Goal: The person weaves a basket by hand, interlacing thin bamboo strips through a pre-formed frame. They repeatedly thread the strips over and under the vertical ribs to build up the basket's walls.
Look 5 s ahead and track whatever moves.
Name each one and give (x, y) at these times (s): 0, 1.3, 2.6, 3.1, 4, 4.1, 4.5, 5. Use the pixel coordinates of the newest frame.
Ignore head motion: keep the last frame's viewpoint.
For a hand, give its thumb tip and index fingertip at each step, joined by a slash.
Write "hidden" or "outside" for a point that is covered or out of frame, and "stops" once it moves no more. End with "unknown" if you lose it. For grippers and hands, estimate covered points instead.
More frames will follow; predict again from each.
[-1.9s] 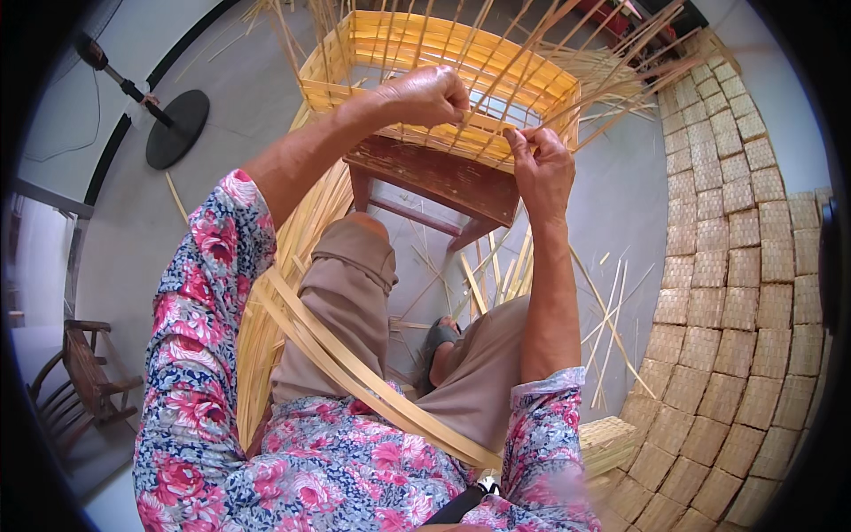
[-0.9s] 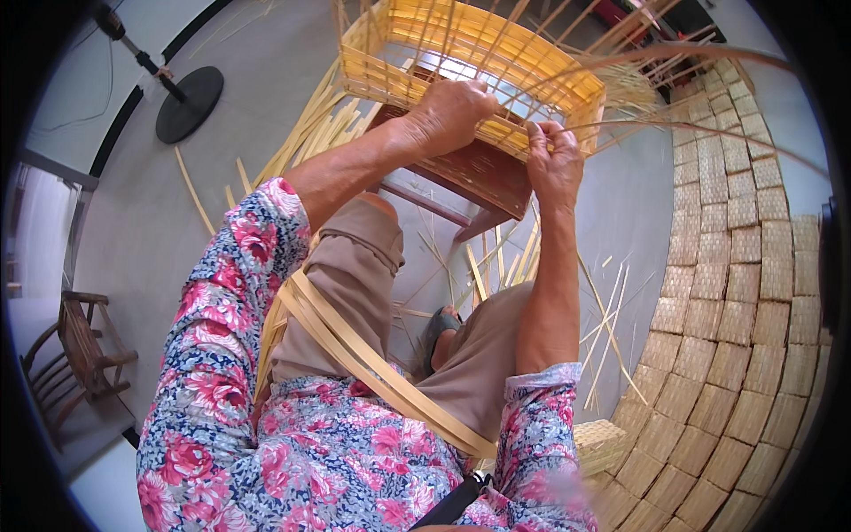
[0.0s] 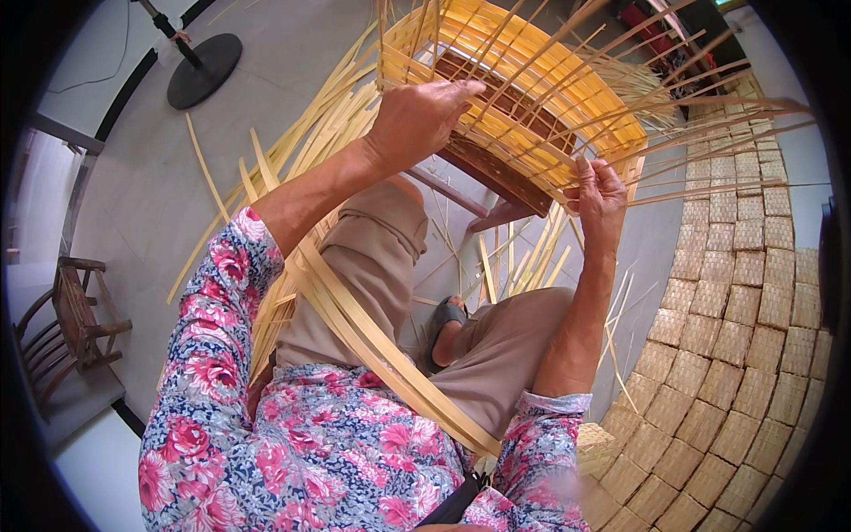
partly woven yellow bamboo basket: (516, 100) (524, 108) (524, 108) (524, 108) (524, 108) (524, 108) (529, 117) (520, 105)
long flat bamboo strip: hidden (374, 285) (429, 168) (547, 173) (506, 99) (512, 103) (517, 116) (522, 119)
long flat bamboo strip: hidden (374, 302) (434, 311) stops
long flat bamboo strip: hidden (362, 324) (392, 371) stops
left hand: (469, 106)/(476, 94) (304, 218)/(316, 210) (500, 239)/(493, 216) (466, 44)/(454, 20) (578, 119)/(595, 41) (590, 131)/(608, 68) (634, 165)/(642, 115) (648, 199)/(655, 163)
right hand: (581, 157)/(574, 170) (407, 339)/(416, 325) (567, 275)/(564, 280) (573, 201)/(573, 199) (537, 145)/(528, 144) (538, 144)/(528, 143) (531, 140)/(521, 142) (530, 136)/(521, 139)

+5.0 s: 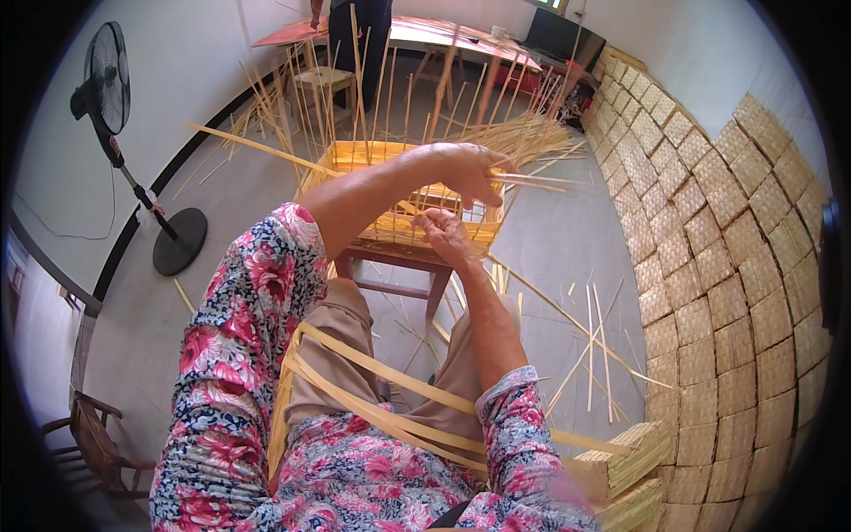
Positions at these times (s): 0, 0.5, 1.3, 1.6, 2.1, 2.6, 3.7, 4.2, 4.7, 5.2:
partly woven yellow bamboo basket: (406, 199) (395, 194) (396, 183) (388, 183) (393, 183) (410, 186) stops
long flat bamboo strip: (410, 209) (493, 261) (691, 288) (415, 121) (443, 168) (420, 171) (419, 191) (422, 189) (426, 190) (432, 189)
left hand: (502, 205)/(504, 179) (460, 191)/(464, 191) (443, 201)/(454, 200) (440, 197)/(447, 195) (414, 114)/(400, 99) (308, 141)/(303, 123) (354, 179)/(358, 160) (355, 168)/(361, 158) (367, 167)/(368, 156) (369, 179)/(375, 166)
right hand: (420, 218)/(416, 224) (534, 283)/(529, 277) (703, 263)/(700, 240) (544, 173)/(522, 154) (545, 226)/(532, 219) (548, 216)/(535, 210) (511, 234)/(508, 227) (523, 214)/(514, 209) (530, 211)/(524, 209) (520, 214)/(515, 210)

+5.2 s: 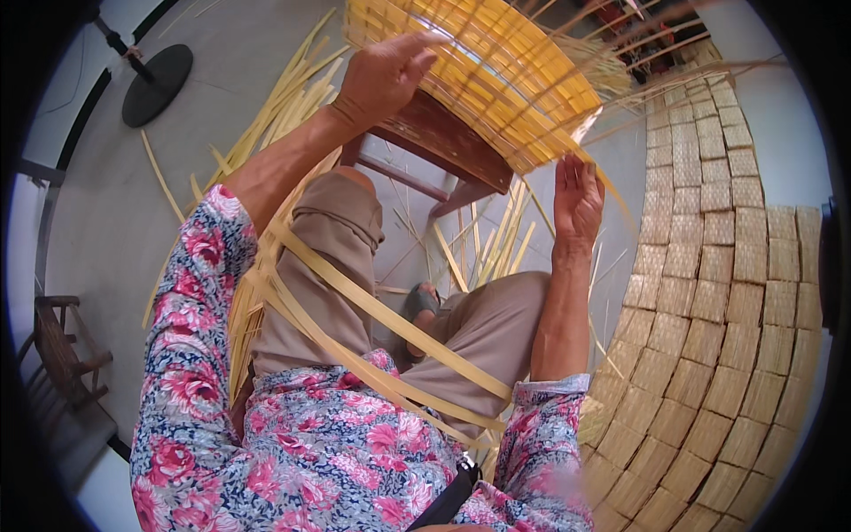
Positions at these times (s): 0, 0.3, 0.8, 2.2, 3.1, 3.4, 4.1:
partly woven yellow bamboo basket: (476, 73) (483, 70) (508, 88) (488, 111) (493, 98) (484, 90) (476, 81)
long flat bamboo strip: (512, 96) (511, 98) (528, 125) (487, 141) (482, 134) (482, 137) (492, 159)
left hand: (438, 54)/(453, 40) (471, 57)/(480, 45) (509, 113)/(524, 95) (478, 140)/(478, 132) (468, 126)/(465, 120) (452, 133)/(454, 121) (466, 150)/(454, 136)
right hand: (590, 166)/(586, 159) (570, 162)/(564, 154) (555, 154)/(551, 144) (490, 140)/(508, 152) (487, 141)/(508, 147) (506, 153)/(497, 147) (553, 136)/(527, 105)

